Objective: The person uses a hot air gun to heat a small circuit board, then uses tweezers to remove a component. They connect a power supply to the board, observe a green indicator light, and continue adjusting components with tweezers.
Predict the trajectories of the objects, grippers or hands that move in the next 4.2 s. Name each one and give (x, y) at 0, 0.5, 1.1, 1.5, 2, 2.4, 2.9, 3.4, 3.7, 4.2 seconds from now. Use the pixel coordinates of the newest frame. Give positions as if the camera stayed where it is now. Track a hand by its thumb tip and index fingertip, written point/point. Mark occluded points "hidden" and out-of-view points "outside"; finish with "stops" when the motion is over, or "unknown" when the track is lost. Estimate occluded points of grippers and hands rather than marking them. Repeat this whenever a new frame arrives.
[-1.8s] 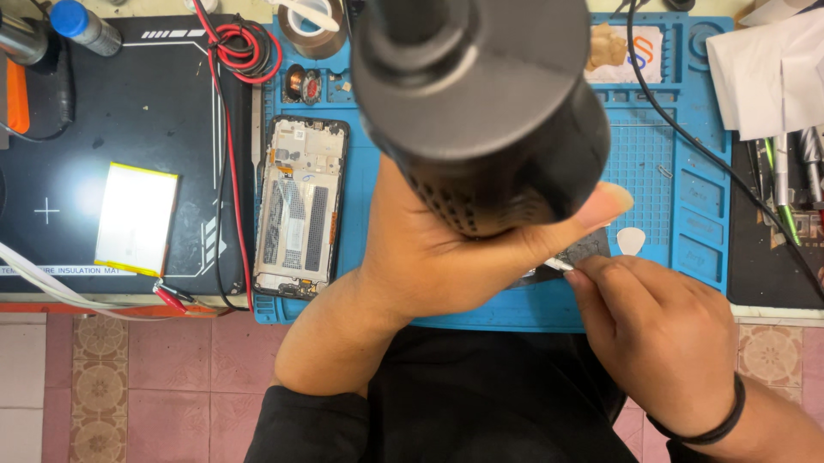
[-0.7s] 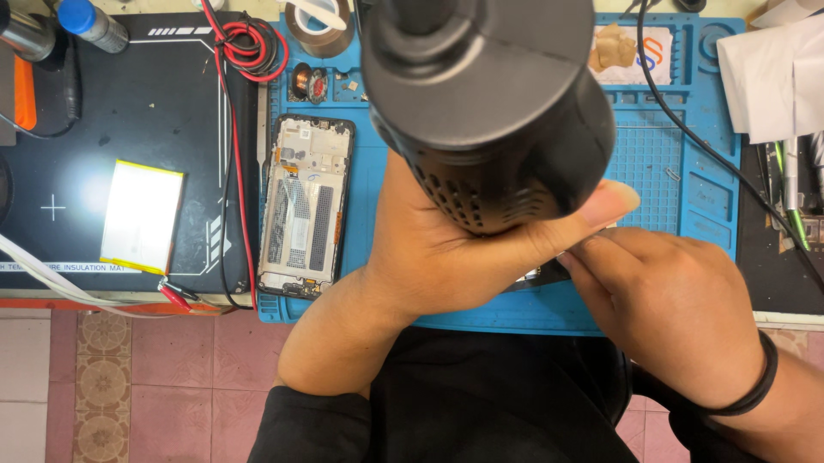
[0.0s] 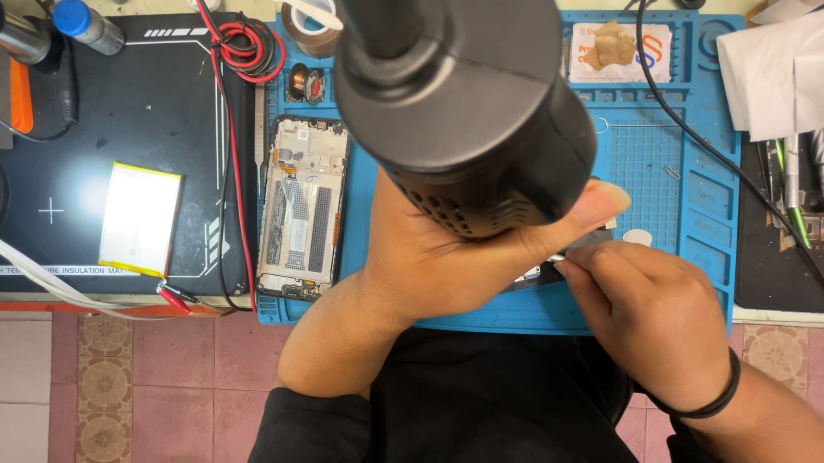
black hot air gun: (463, 116) (443, 114) (431, 109) (439, 108) (445, 119) (433, 114) (429, 119) (415, 126) (335, 131) (203, 337)
silver craft knife: (559, 258) (553, 259) (553, 259) (554, 260) (553, 263) (553, 263) (562, 268) (571, 285) (572, 285) (628, 246)
left hand: (602, 219)/(565, 204) (595, 211)/(549, 211) (592, 200)/(540, 153) (592, 206)/(550, 194) (603, 218)/(550, 157) (597, 211)/(554, 165) (598, 202)/(557, 177) (591, 202)/(560, 209) (561, 178)/(501, 119) (375, 375)/(310, 260)
right hand: (563, 269)/(580, 267) (559, 270)/(578, 271) (558, 269)/(573, 268) (558, 271)/(574, 268) (557, 275)/(579, 284) (555, 276)/(579, 286) (557, 283)/(572, 285) (562, 292)/(578, 292) (567, 296)/(585, 302) (622, 265)/(633, 257)

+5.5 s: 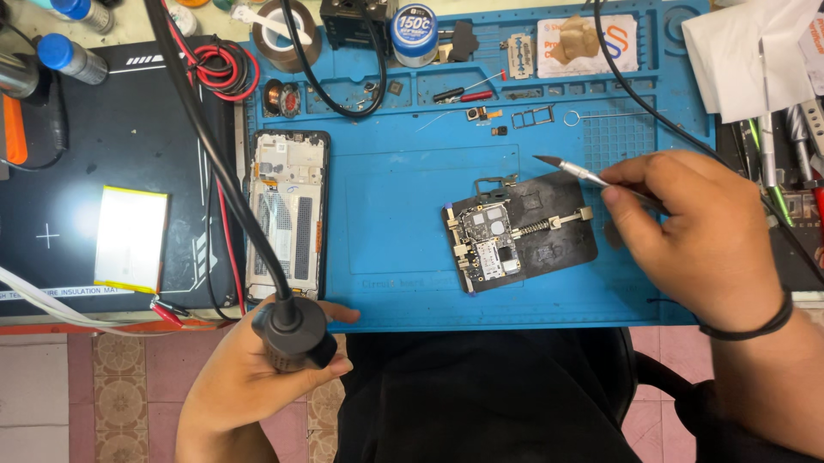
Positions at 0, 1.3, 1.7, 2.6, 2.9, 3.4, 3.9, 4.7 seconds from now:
black hot air gun: (296, 334) outside hidden hidden hidden hidden hidden hidden
silver craft knife: (595, 179) (651, 182) stops
left hand: (336, 372)/(336, 330) outside unknown

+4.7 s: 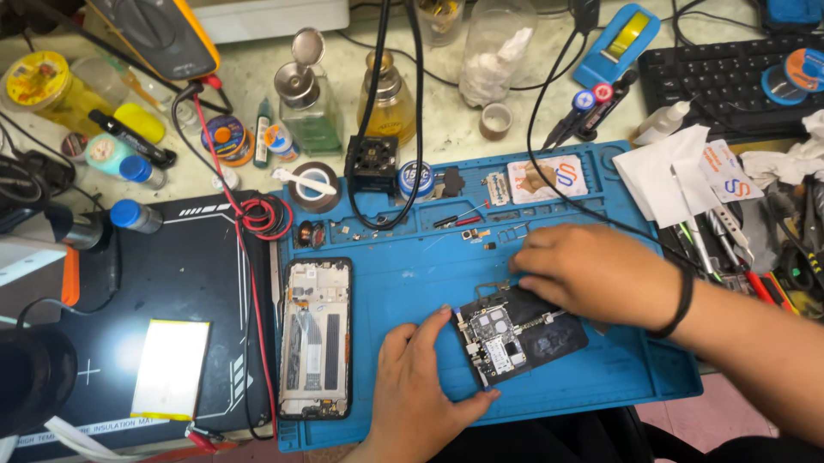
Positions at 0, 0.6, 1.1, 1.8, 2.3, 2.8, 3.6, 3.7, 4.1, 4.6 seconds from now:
black clamp holder with circuit board: (520, 332) (523, 333) (514, 320) (510, 322) (508, 317) (509, 318) (489, 337) (489, 338) (510, 325) (521, 325)
small metal shield with yellow underside: (492, 291) (492, 291) (485, 269) stops
left hand: (491, 396)/(441, 311) (491, 396)/(443, 312) (490, 389)/(443, 309) (473, 380)/(438, 305) (487, 383)/(437, 306) (486, 380)/(436, 307) (487, 393)/(438, 311) (486, 395)/(437, 313) (340, 164)/(334, 157) (393, 160)/(344, 142)
right hand: (523, 290)/(511, 271) (514, 295)/(505, 285) (594, 225)/(605, 209) (550, 371)/(541, 264) (526, 372)/(548, 294) (527, 374)/(550, 294) (533, 370)/(552, 297) (532, 370)/(549, 296) (537, 362)/(553, 291) (541, 366)/(553, 297)

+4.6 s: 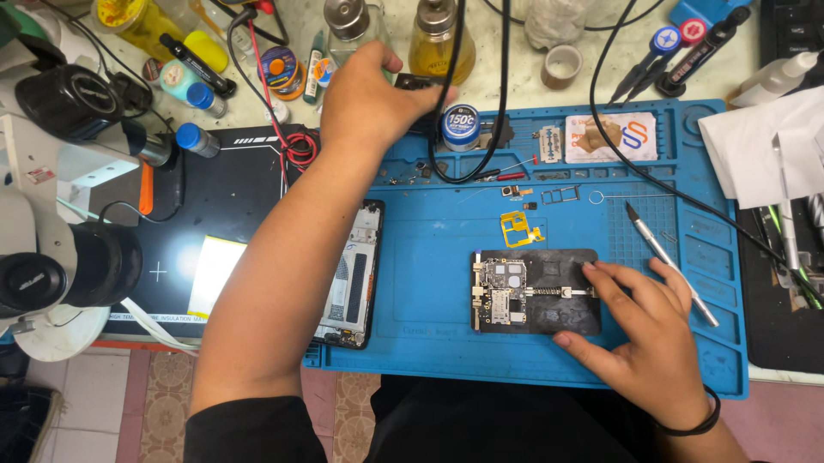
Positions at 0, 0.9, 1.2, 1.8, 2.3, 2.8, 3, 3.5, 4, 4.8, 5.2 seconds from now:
black clamp holder with circuit board: (536, 292) (535, 292) (538, 293) (538, 292) (539, 293) (517, 294) stops
small black cooling fan with green light: (420, 98) (414, 193) (472, 286) (495, 296) (502, 294) (506, 294) (528, 291) (575, 287) stops
left hand: (438, 98)/(389, 74) (420, 226)/(389, 185) (474, 321)/(436, 268) (491, 333)/(484, 274) (497, 336)/(488, 244) (485, 353)/(449, 250) (487, 352)/(455, 254) (487, 339)/(452, 250) (481, 330)/(443, 246) (509, 233)/(492, 198) (497, 230)/(504, 197)
right hand: (561, 336)/(589, 268) (561, 334)/(593, 265) (563, 332)/(590, 267) (565, 329)/(589, 270) (564, 327)/(588, 270) (504, 349)/(508, 257) (514, 330)/(527, 250) (556, 325)/(593, 248) stops

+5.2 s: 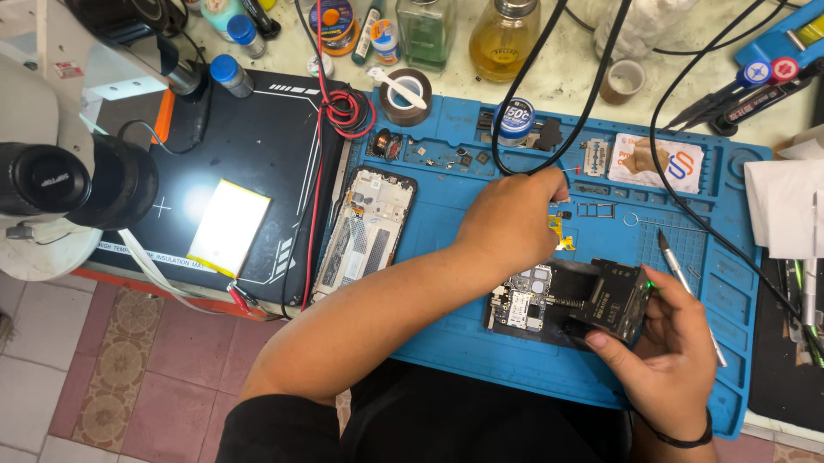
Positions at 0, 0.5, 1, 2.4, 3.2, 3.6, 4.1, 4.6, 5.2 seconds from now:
small metal shield with yellow underside: (560, 235) (561, 235) (560, 235) (306, 117) stops
small black cooling fan with green light: (615, 300) (612, 302) (616, 301) (609, 303) (601, 307) (598, 308) (601, 307) (602, 309) (601, 315)
left hand: (545, 231)/(559, 200) (550, 228)/(564, 186) (550, 222)/(571, 172) (446, 253)/(427, 185) (518, 342)/(502, 243) (542, 363)/(529, 268) (544, 364)/(536, 265) (538, 363)/(515, 248) (536, 356)/(511, 249)
right hand: (589, 335)/(643, 270) (588, 337)/(642, 269) (589, 336)/(646, 270) (581, 338)/(636, 266) (573, 342)/(626, 266) (570, 345)/(623, 270) (573, 343)/(626, 269) (576, 343)/(629, 270) (574, 349)/(623, 274)

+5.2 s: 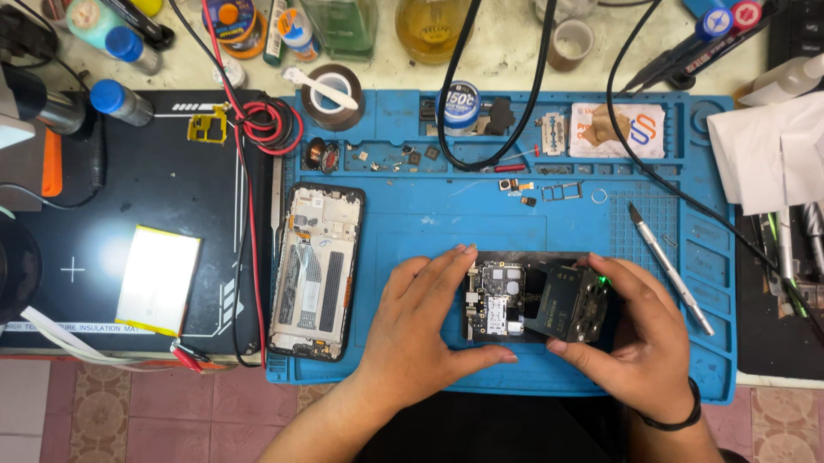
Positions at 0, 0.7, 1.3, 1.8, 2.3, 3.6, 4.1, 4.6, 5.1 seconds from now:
left hand: (511, 361)/(468, 250) (512, 356)/(468, 248) (511, 353)/(467, 248) (511, 351)/(468, 247) stops

